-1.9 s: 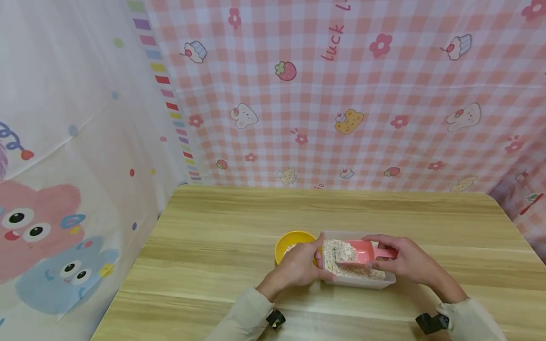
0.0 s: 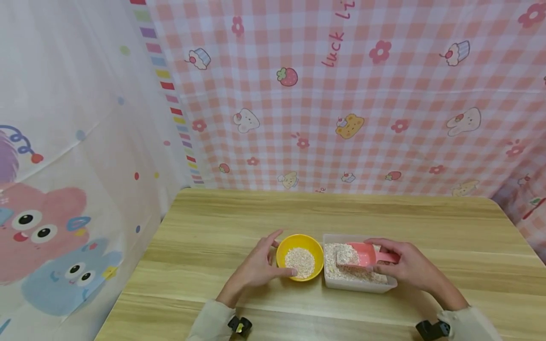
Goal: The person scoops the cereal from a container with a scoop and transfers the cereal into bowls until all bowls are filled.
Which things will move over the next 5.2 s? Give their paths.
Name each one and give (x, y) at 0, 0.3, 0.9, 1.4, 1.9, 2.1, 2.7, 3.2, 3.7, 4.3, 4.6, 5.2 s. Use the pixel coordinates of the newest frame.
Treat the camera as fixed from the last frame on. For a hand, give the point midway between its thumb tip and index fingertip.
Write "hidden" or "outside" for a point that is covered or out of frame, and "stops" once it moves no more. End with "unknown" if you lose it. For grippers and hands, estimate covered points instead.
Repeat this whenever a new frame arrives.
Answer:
pink plastic scoop: (363, 256) (363, 255) (363, 256) (363, 255) (361, 254) (361, 251) (353, 245) (337, 240) (324, 242) (320, 243) (318, 245) (320, 249)
right hand: (362, 251) (362, 251) (363, 252) (364, 252) (362, 250) (361, 249) (353, 243) (336, 238) (324, 239) (319, 241) (317, 241) (317, 245)

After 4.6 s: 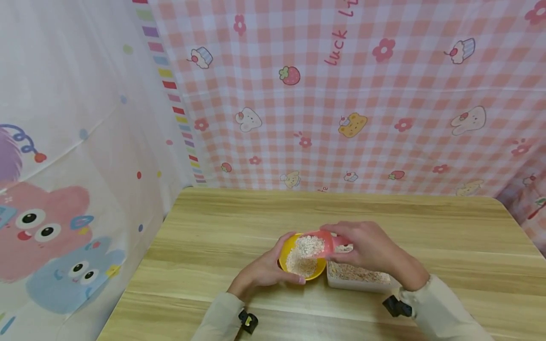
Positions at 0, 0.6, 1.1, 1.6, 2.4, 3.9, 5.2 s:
pink plastic scoop: (321, 244) (322, 249) (323, 250) (325, 249) (365, 248) (376, 267) (367, 266)
left hand: (298, 250) (298, 249) (298, 249) (298, 250) (297, 250) (296, 246) (331, 250)
right hand: (319, 241) (320, 245) (319, 248) (323, 246) (358, 246) (369, 266) (361, 264)

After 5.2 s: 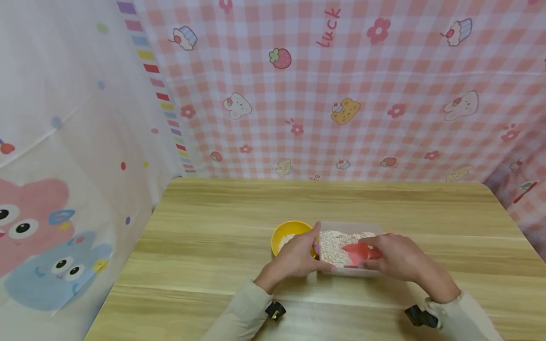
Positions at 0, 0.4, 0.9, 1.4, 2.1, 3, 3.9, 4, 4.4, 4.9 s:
pink plastic scoop: (359, 254) (352, 248) (353, 249) (354, 247) stops
left hand: (323, 239) (323, 239) (323, 239) (323, 240) (323, 240) (309, 238) (282, 232) (281, 232) (283, 234) (287, 237)
right hand: (353, 252) (343, 248) (347, 247) (352, 244) stops

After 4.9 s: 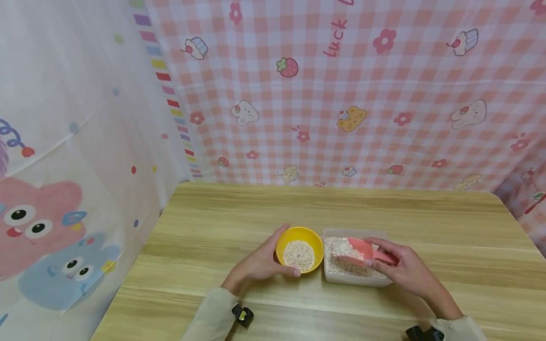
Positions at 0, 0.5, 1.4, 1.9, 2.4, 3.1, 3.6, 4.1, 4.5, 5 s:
pink plastic scoop: (361, 250) (361, 250) (361, 250) (361, 250) (356, 245) (344, 239) (338, 238) (333, 238) stops
right hand: (359, 248) (360, 248) (360, 248) (360, 248) (356, 244) (343, 238) (336, 236) (332, 236) stops

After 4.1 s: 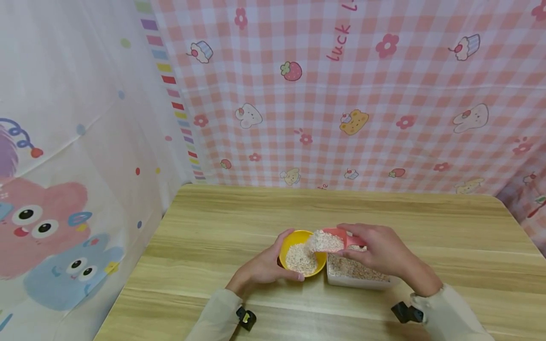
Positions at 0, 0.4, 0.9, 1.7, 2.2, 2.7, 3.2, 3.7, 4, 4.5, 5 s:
pink plastic scoop: (335, 241) (335, 241) (335, 242) (335, 245) (331, 248) (327, 250) (328, 247) (331, 244) (339, 240) (366, 243) (375, 249)
left hand: (297, 246) (297, 246) (297, 247) (297, 246) (297, 246) (296, 247) (296, 247) (296, 246) (296, 247) (296, 247) (297, 234)
right hand: (335, 238) (334, 238) (334, 240) (333, 241) (326, 247) (322, 248) (324, 246) (327, 243) (336, 239) (363, 242) (371, 246)

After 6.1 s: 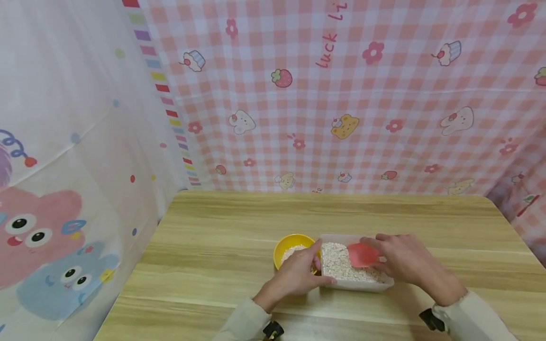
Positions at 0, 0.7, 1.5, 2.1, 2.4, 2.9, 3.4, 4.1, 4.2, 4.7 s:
pink plastic scoop: (365, 255) (359, 261) (353, 263) (353, 263) (353, 263) (353, 263) (352, 263) (352, 259) stops
left hand: (325, 254) (325, 254) (325, 254) (325, 254) (325, 254) (325, 254) (325, 254) (324, 253) (322, 252) (304, 244)
right hand: (360, 252) (355, 255) (347, 260) (346, 261) (346, 261) (347, 261) (349, 258) (350, 257) stops

